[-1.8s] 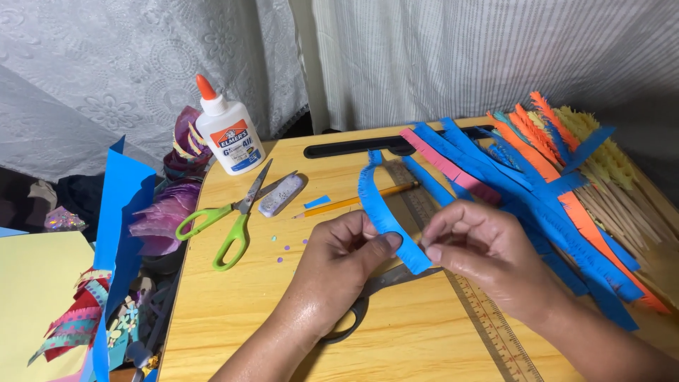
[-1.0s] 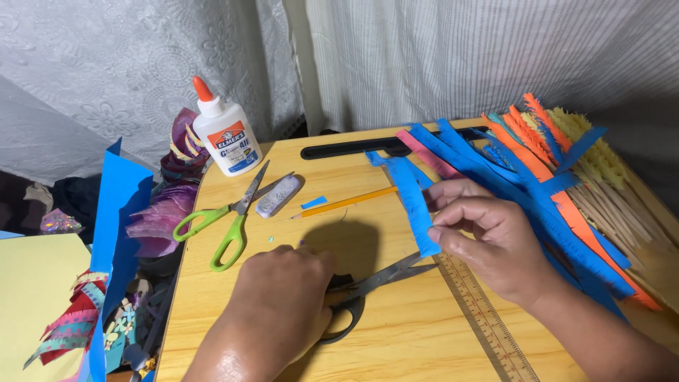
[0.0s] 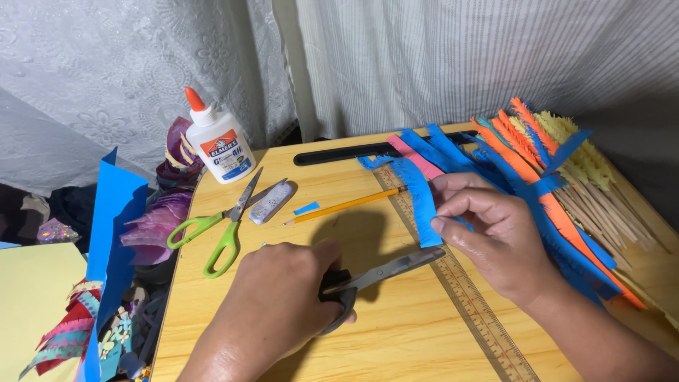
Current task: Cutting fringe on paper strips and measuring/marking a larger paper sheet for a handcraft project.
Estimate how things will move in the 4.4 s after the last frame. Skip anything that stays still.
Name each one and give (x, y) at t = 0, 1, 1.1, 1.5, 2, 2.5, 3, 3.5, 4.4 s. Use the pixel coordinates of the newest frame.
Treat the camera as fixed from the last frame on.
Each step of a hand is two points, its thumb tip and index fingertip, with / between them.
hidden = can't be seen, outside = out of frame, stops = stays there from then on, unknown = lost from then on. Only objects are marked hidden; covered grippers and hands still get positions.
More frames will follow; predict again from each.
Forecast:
left hand: (348, 315)/(325, 280) (328, 311)/(327, 291) (328, 311)/(331, 293) (329, 310)/(330, 292) (330, 312)/(336, 289) (332, 311)/(333, 291) (329, 310)/(329, 295) (329, 309)/(332, 293) (326, 307)/(328, 297)
right hand: (435, 224)/(439, 225) (430, 233)/(436, 239) (428, 235)/(437, 240) (428, 234)/(436, 240) (426, 236)/(436, 243) (426, 234)/(436, 241) stops

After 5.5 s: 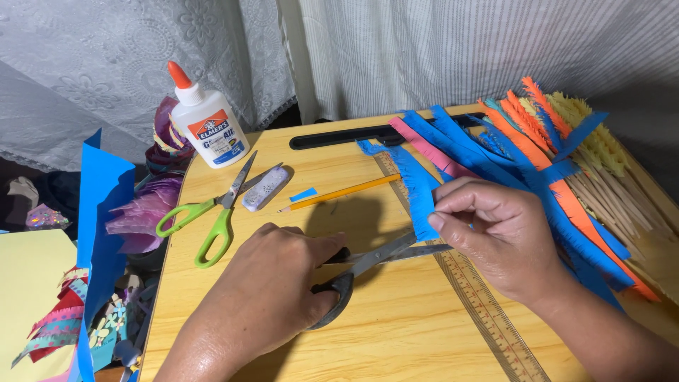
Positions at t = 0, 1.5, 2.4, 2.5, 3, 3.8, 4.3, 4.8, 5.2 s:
blue fringed paper strip: (419, 185) (416, 186) (419, 185) (419, 185) (418, 183) (401, 187) (379, 205) (382, 209) (389, 212)
black-handled scissors: (362, 262) (360, 266) (361, 266) (361, 266) (351, 261) (315, 194) (346, 196) (352, 199) (365, 200)
left hand: (329, 296)/(340, 244) (326, 294)/(339, 265) (325, 294)/(334, 278) (326, 294)/(333, 279) (318, 298)/(321, 251) (349, 236)/(320, 208) (379, 231)/(365, 195) (382, 235)/(369, 198) (389, 241)/(374, 209)
right hand: (431, 221)/(438, 225) (430, 223)/(436, 227) (432, 221)/(438, 226) (431, 222)/(438, 226) (430, 222)/(438, 223) (418, 228)/(422, 227) (401, 259)/(403, 259) (399, 265)/(404, 267) (401, 262)/(413, 267)

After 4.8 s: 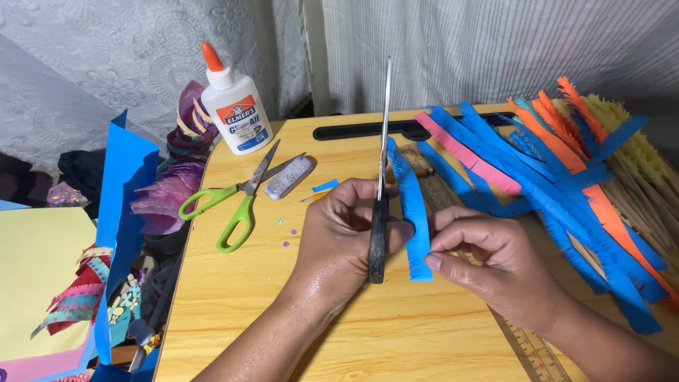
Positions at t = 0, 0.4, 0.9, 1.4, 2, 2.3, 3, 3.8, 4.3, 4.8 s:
blue fringed paper strip: (412, 204) (418, 207) (461, 181) (445, 190) stops
black-handled scissors: (381, 191) (394, 193) (349, 249) (378, 264) stops
left hand: (411, 230)/(398, 191) (417, 236)/(403, 203) (306, 274)/(313, 259) (340, 287)/(335, 274) stops
right hand: (426, 261)/(431, 264) (427, 258)/(440, 264) (465, 213)/(482, 222) (449, 233)/(460, 243) stops

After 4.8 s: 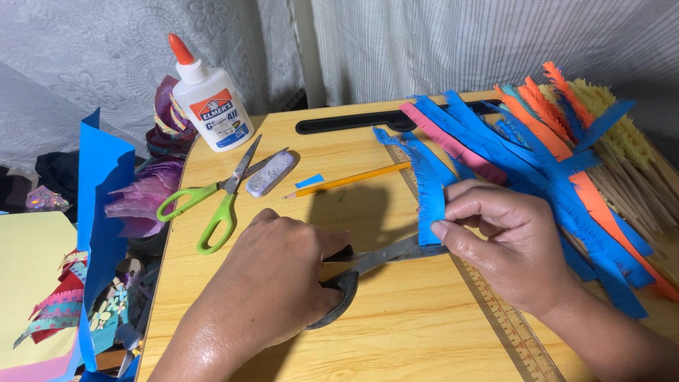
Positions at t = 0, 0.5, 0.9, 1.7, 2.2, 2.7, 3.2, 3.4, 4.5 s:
blue fringed paper strip: (430, 185) (432, 182) (431, 182) (430, 180) (441, 173) (436, 178) (430, 184) stops
left hand: (326, 286)/(323, 274) (324, 285)/(314, 273) (323, 288)/(317, 272) (322, 285)/(317, 272) (328, 280)/(320, 259) (326, 286)/(321, 272) (330, 289)/(323, 276) stops
right hand: (434, 228)/(447, 233) (436, 225)/(451, 232) (436, 227)/(450, 231) (433, 230)/(446, 231) (443, 214)/(451, 212) (437, 222)/(449, 229) (433, 225)/(445, 231) stops

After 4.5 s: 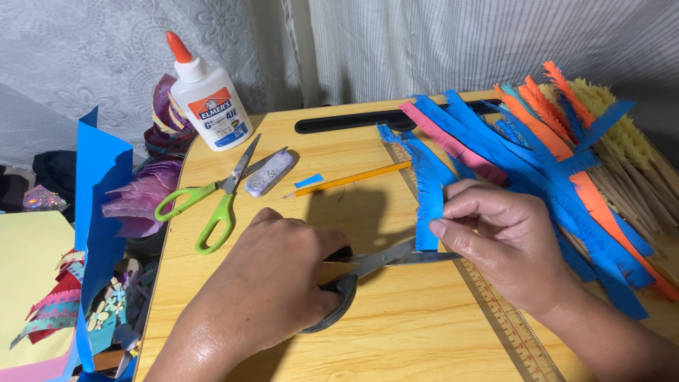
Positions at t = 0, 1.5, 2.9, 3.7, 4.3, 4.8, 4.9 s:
left hand: (326, 290)/(323, 277) (324, 291)/(319, 280) (324, 289)/(318, 281) (325, 290)/(322, 279) (323, 291)/(321, 282) (329, 290)/(322, 276) (325, 287)/(317, 262)

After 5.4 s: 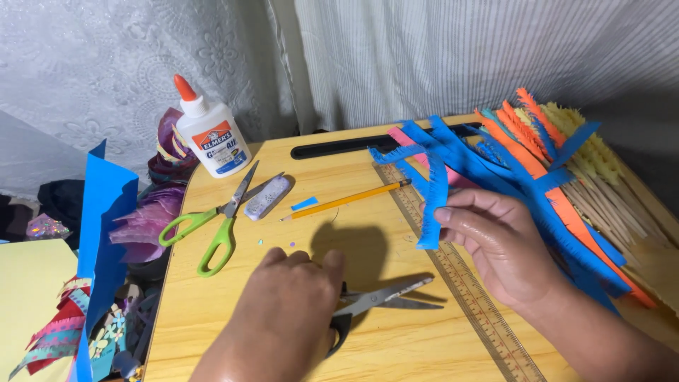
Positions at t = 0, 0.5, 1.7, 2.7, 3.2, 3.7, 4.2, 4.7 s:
blue fringed paper strip: (437, 180) (415, 196) (420, 190) (431, 221) (427, 231) (422, 249) (426, 239) (426, 236)
black-handled scissors: (364, 302) (381, 321) (401, 319) stops
left hand: (322, 321)/(329, 275) (334, 321)/(353, 301) (375, 286)/(381, 250) (403, 303)/(381, 315) (403, 274)/(396, 292) (405, 282)/(398, 298) (399, 284)/(392, 301) (400, 303)/(389, 318)
right hand: (441, 216)/(438, 210) (418, 240)/(427, 245) (413, 253)/(413, 254) (426, 257)/(418, 249) (420, 262)/(412, 255) (428, 258)/(420, 256) (426, 255)/(422, 252) (432, 248)/(428, 245)

